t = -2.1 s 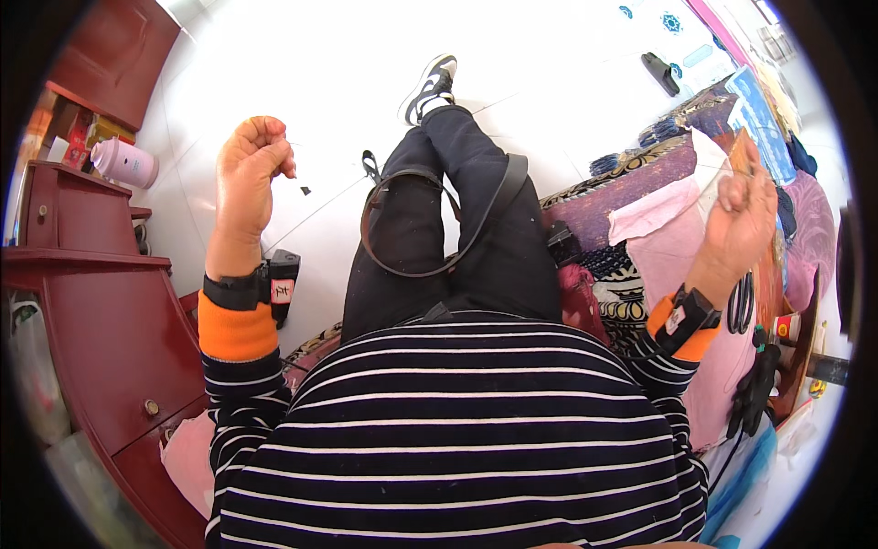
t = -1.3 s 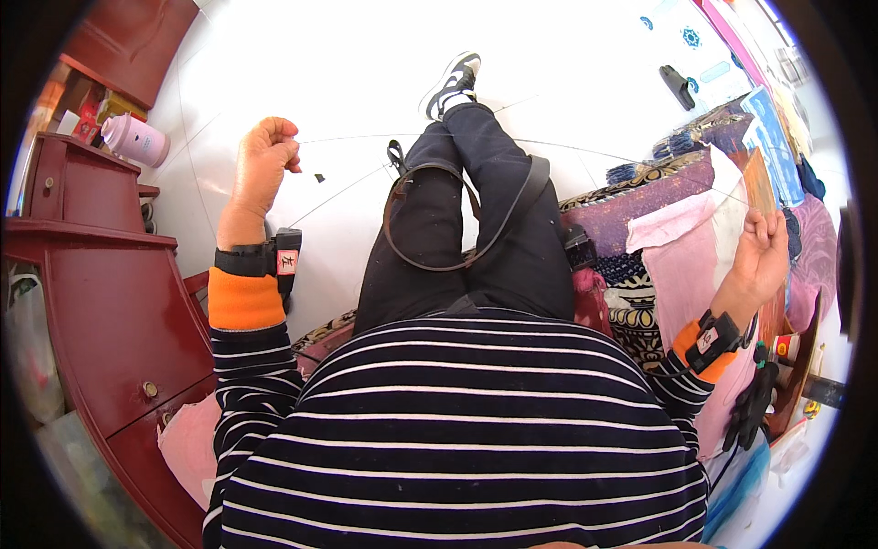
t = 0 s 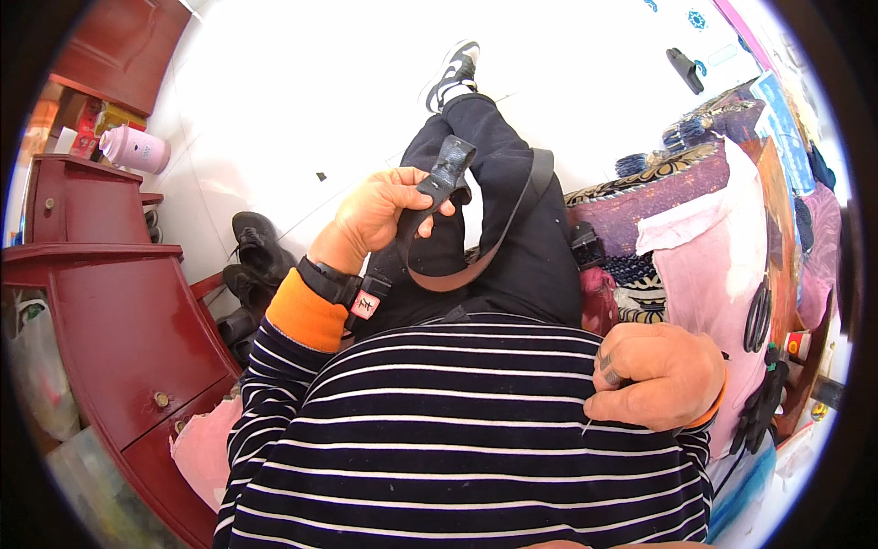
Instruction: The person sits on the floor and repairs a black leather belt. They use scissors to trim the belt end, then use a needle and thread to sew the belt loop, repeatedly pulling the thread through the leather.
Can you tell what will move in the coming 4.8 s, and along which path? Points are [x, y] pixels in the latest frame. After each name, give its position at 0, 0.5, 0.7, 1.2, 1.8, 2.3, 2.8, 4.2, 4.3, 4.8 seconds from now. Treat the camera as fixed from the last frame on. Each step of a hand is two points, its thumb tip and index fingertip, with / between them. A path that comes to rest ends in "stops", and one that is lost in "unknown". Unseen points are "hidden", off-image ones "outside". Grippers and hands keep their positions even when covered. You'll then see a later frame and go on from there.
black leather belt: [460, 213] [465, 199] [536, 218] [622, 275] [600, 259] [613, 254] [610, 275] [526, 242] [528, 248] [550, 252]
needle with black thread: [587, 423] [585, 478] stops
left hand: [426, 195]/[440, 190] [441, 203]/[470, 125] [499, 249]/[550, 176] [556, 309]/[570, 282] [521, 325]/[523, 327] [524, 325]/[534, 309] [525, 334]/[539, 311] [499, 266]/[501, 234] [496, 282]/[500, 255] [497, 309]/[509, 309]
right hand: [598, 414]/[591, 408] [614, 410]/[598, 385] [604, 149]/[536, 190] [716, 251]/[672, 224] [664, 234]/[648, 181] [684, 244]/[676, 199] [666, 272]/[639, 229] [553, 214]/[525, 218] [551, 217]/[524, 221] [583, 206]/[564, 200]

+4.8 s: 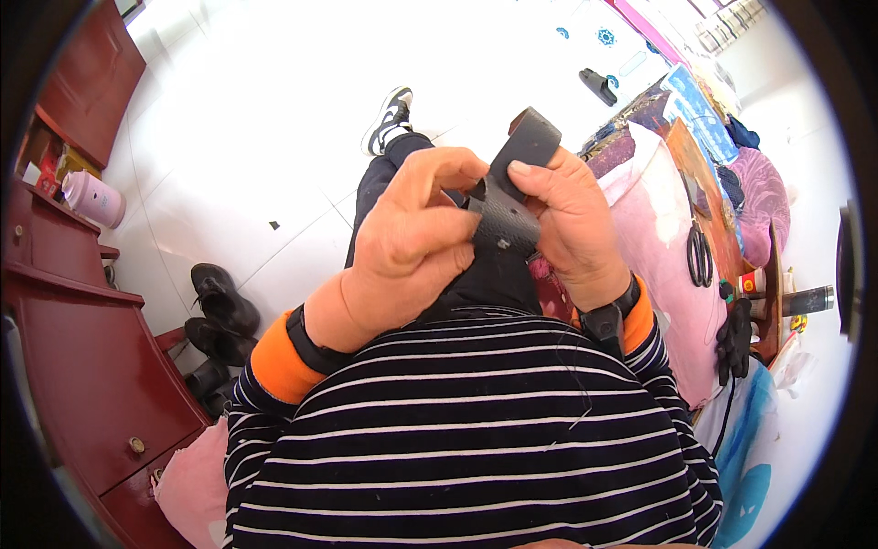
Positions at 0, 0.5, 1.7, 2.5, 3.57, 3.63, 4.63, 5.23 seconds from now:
black leather belt: [502, 200] [526, 198] [527, 203] [484, 209] [452, 222] [452, 223] [478, 206] [480, 208]
left hand: [473, 245]/[484, 231] [485, 285]/[502, 263] [495, 241]/[479, 197] [469, 231]/[480, 232] [447, 192]/[462, 199] [449, 194]/[462, 201] [466, 225]/[485, 233] [480, 238]/[500, 231]
right hand: [518, 158]/[505, 158] [555, 154]/[534, 133] [567, 148]/[555, 119] [498, 181]/[480, 183] [470, 233]/[456, 209] [471, 231]/[458, 213] [491, 203]/[490, 192] [486, 197]/[493, 187]

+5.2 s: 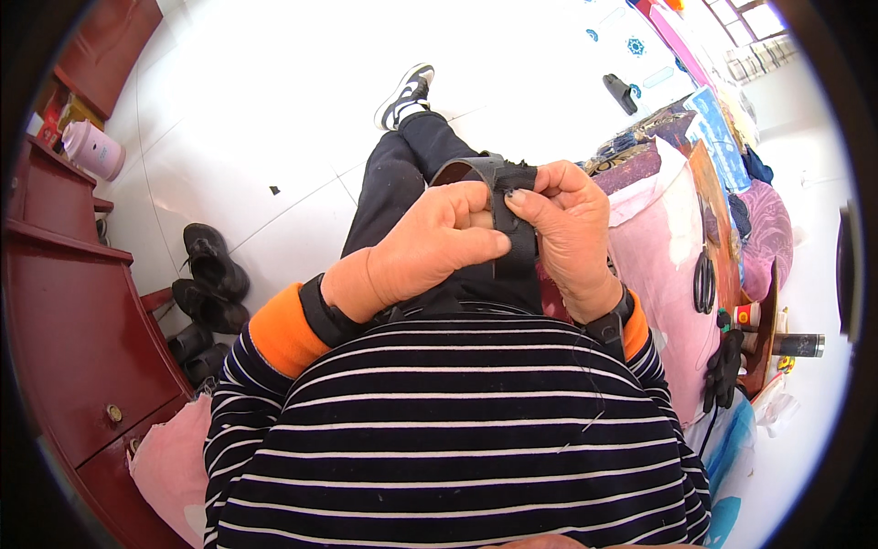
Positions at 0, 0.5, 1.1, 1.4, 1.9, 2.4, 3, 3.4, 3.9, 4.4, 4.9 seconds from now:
black leather belt: [505, 203] [498, 199] [494, 207] [474, 209] [450, 202] [442, 202] [455, 200] [458, 194] [461, 189] [469, 184] [470, 191]
left hand: [501, 236]/[522, 230] [497, 218]/[510, 218] [499, 213]/[504, 218] [468, 179]/[480, 186] [442, 159]/[450, 170] [434, 158]/[448, 174] [422, 147]/[471, 160] [434, 155]/[473, 160] [462, 189]/[475, 143] [466, 190]/[481, 128] [444, 163]/[484, 138]
right hand: [513, 193]/[521, 182] [516, 190]/[510, 175] [506, 183]/[503, 177] [503, 179]/[492, 173] [476, 210]/[470, 209] [457, 217]/[458, 218] [470, 218]/[477, 184] [479, 215]/[481, 196] [492, 228]/[497, 214] [488, 234]/[494, 216] [518, 220]/[515, 214]

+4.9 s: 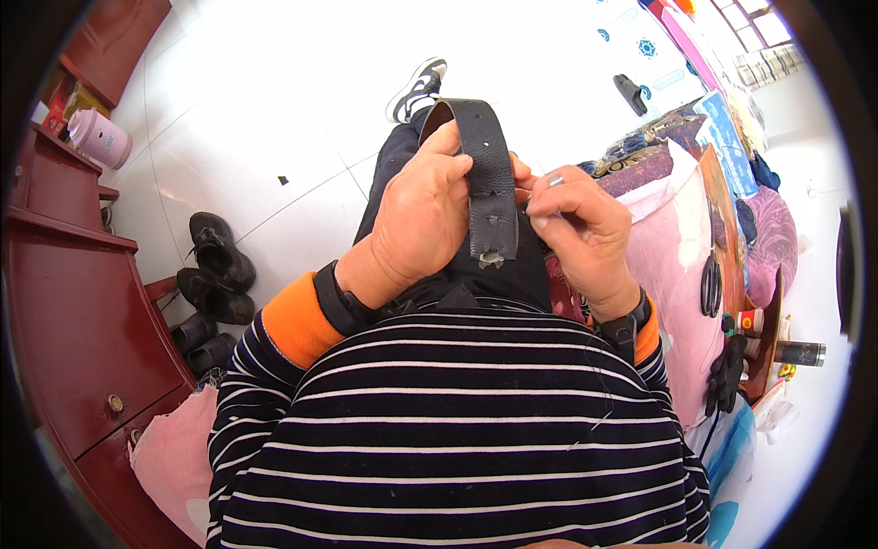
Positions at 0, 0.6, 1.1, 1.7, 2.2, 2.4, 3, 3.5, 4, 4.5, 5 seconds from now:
black leather belt: [490, 185] [496, 191] [508, 197] [511, 201] [513, 200] [514, 200] [514, 200] [523, 197] [532, 206] [524, 196] [526, 216]
left hand: [465, 156]/[505, 132] [471, 156]/[514, 137] [482, 166]/[525, 138] [488, 194]/[535, 141] [492, 196]/[536, 142] [490, 202]/[540, 147] [488, 224]/[541, 147] [501, 215]/[551, 169] [523, 222]/[552, 211] [521, 201]/[536, 212] [523, 203]/[533, 229]
right hand: [536, 216]/[534, 210] [533, 209]/[526, 198] [540, 224]/[532, 215] [545, 224]/[535, 212] [544, 221]/[535, 211] [548, 219]/[539, 212] [547, 208]/[541, 205] [591, 171]/[584, 161] [588, 162]/[579, 154] [558, 181]/[563, 143] [558, 182]/[553, 161]

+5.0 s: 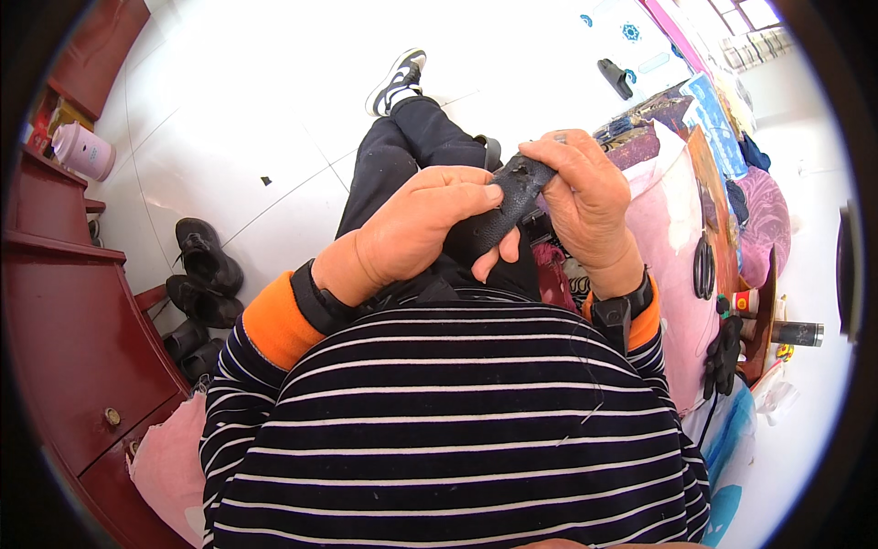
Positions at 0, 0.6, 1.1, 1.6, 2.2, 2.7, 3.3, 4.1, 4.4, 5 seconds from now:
black leather belt: [505, 203] [505, 216] [486, 187] [469, 182] [472, 181] [479, 185] [479, 186] [467, 182] [467, 179] [469, 172]
black-handled scissors: [704, 248] [704, 248] [704, 248] [705, 249] [618, 258] [589, 229] [586, 227] [561, 232] stops
left hand: [500, 190]/[513, 217] [503, 208]/[505, 234] [476, 180]/[490, 202] [458, 173]/[484, 175] [470, 193]/[489, 196] [470, 205]/[489, 198] [470, 205]/[490, 198] [464, 169]/[483, 182] [459, 176]/[483, 179] [473, 178]/[479, 198]
right hand: [537, 167]/[531, 145] [528, 190]/[518, 169] [714, 232]/[720, 220] [705, 279]/[709, 266] [598, 298]/[624, 264] [574, 267]/[599, 249] [572, 269]/[599, 247] [551, 271]/[580, 236] [550, 267]/[577, 237] [551, 271]/[578, 255]

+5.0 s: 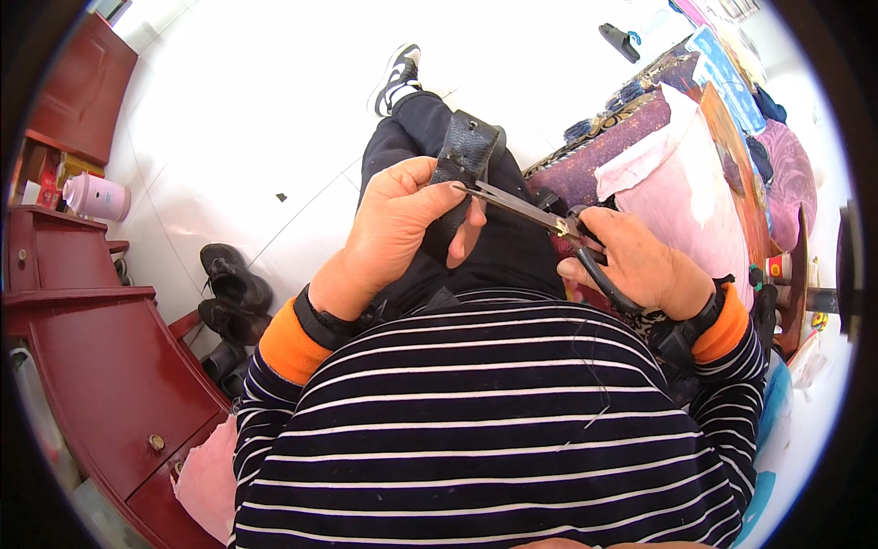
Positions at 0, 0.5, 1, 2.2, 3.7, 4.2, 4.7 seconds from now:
black leather belt: [458, 176] [465, 184] [469, 185] [467, 182] [481, 181] [481, 175] [473, 186]
black-handled scissors: [561, 226] [552, 229] [553, 235] [700, 164] [729, 204] stops
left hand: [463, 181]/[473, 202] [475, 191]/[480, 203] [476, 200]/[484, 207] [465, 188]/[473, 197] [474, 221]/[495, 197] [469, 197]/[490, 199] [460, 187]/[480, 203]
right hand: [562, 266]/[593, 244] [549, 269]/[584, 252] [547, 269]/[584, 264] [682, 189]/[691, 190] [503, 146]/[499, 144] [505, 151]/[495, 126] [496, 157]/[489, 143]

